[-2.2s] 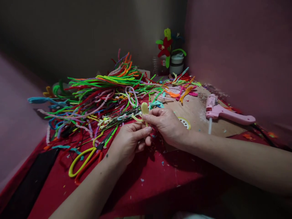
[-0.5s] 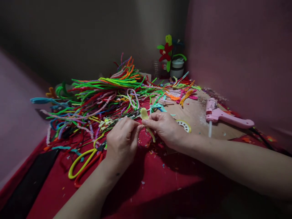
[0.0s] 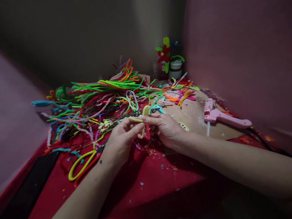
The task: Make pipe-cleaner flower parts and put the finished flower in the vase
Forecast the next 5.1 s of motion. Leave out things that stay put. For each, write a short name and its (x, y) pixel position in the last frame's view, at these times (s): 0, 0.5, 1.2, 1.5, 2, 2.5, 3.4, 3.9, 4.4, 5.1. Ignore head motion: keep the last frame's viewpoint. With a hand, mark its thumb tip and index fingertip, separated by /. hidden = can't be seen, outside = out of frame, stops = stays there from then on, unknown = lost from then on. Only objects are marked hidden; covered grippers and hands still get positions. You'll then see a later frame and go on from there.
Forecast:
short pale yellow pipe-cleaner petal: (146, 114) (146, 117) (146, 119) (147, 119) (146, 119) (147, 120) (148, 117) (146, 116) (140, 117) (174, 105)
left hand: (145, 123)/(144, 120) (146, 125)/(145, 133) (144, 126)/(142, 124) (144, 126)/(142, 125) (140, 125)/(142, 129) (141, 131)/(141, 134) (142, 130)/(141, 138) (141, 127)/(143, 132) (141, 129)/(138, 134) (138, 98)/(137, 99)
right hand: (141, 118)/(143, 121) (141, 117)/(144, 125) (141, 125)/(145, 131) (143, 127)/(144, 134) (144, 125)/(142, 131) (145, 126)/(145, 131) (146, 123)/(145, 128) (145, 114)/(147, 126) (146, 118)/(139, 114) (138, 141)/(137, 145)

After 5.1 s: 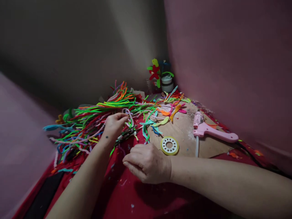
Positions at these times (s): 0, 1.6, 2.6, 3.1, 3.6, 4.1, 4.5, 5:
long pale yellow pipe cleaner: hidden (118, 114) (161, 126) (150, 119) (147, 127) (138, 153) (133, 160) (131, 149)
left hand: (130, 118)/(131, 118) (106, 106)/(107, 105) (141, 126)/(141, 130) (131, 122)/(131, 127) (131, 149)/(136, 148) (115, 143)/(114, 147) (110, 137)/(112, 139) (118, 139)/(120, 142)
right hand: (124, 166)/(126, 167) (126, 163)/(127, 166) (124, 169)/(130, 169) (130, 140)/(130, 146) (136, 130)/(134, 133) (133, 144)/(133, 151) (125, 156)/(133, 161) (135, 135)/(133, 139)

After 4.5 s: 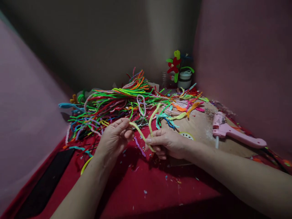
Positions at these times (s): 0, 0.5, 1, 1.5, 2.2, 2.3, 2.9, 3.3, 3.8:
long pale yellow pipe cleaner: (151, 147) (149, 136) (149, 154) (140, 133) (139, 132) (139, 132) (137, 127) (138, 125) (140, 126)
left hand: (130, 120)/(131, 123) (137, 125)/(138, 128) (148, 129)/(147, 127) (132, 119)/(134, 124) (132, 119)/(134, 123) (132, 119)/(133, 123) (145, 128)/(143, 130) (146, 128)/(144, 129) (148, 129)/(144, 132)
right hand: (145, 142)/(152, 148) (154, 123)/(151, 127) (150, 146)/(149, 150) (146, 135)/(150, 134) (146, 139)/(152, 137) (146, 139)/(151, 136) (150, 132)/(146, 142) (147, 138)/(148, 141) (145, 140)/(148, 143)

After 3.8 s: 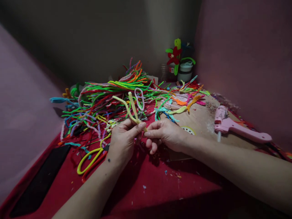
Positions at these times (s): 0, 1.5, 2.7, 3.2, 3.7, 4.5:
long pale yellow pipe cleaner: (138, 120) (145, 124) (142, 133) (143, 129) (141, 129) (146, 138)
left hand: (146, 123)/(142, 126) (144, 125)/(145, 127) (143, 135)/(147, 132) (147, 133)/(145, 135) (140, 128)/(139, 135) (141, 132)/(140, 138)
right hand: (143, 135)/(147, 138) (148, 130)/(146, 133) (147, 133)/(149, 142) (148, 134)/(151, 143) (143, 132)/(149, 140) (146, 134)/(151, 143)

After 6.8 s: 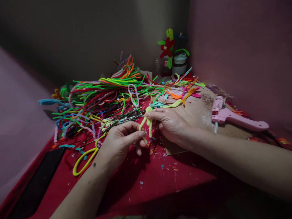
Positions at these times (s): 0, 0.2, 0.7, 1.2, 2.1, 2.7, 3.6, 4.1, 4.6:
long pale yellow pipe cleaner: (148, 119) (147, 119) (145, 123) (145, 125) (144, 123) (147, 120) (141, 118) (140, 116) (140, 120)
left hand: (146, 133)/(145, 133) (142, 129)/(139, 126) (142, 130)/(141, 129) (142, 134)/(143, 133) (147, 131)/(142, 131) (147, 129)/(144, 120) (141, 125)/(140, 129) (142, 127)/(141, 130) (140, 128)/(139, 131)
right hand: (145, 115)/(151, 119) (142, 117)/(146, 120) (142, 123)/(146, 126) (141, 125)/(146, 129) (140, 124)/(145, 126) (144, 118)/(152, 119) (141, 133)/(143, 133) (142, 118)/(148, 119) (143, 127)/(145, 131)

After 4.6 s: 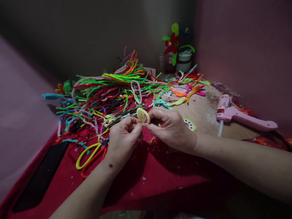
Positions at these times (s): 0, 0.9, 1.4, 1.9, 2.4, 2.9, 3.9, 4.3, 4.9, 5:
long pale yellow pipe cleaner: (143, 116) (145, 115) (144, 115) (145, 116) (147, 121) (145, 125) (142, 124) stops
left hand: (143, 125)/(143, 127) (144, 125)/(143, 128) (144, 121)/(146, 120) (145, 125)/(147, 127) (146, 132)/(146, 138) (138, 120)/(140, 117) (146, 122)/(145, 127) (147, 123)/(146, 130) (145, 122)/(145, 124) (146, 123)/(144, 124)
right hand: (147, 123)/(148, 127) (145, 123)/(148, 129) (143, 121)/(146, 121) (145, 125)/(142, 120) (145, 120)/(148, 118) (144, 126)/(147, 127) (148, 127)/(145, 137) (147, 128)/(148, 136) (146, 132)/(146, 135) (144, 133)/(145, 136)

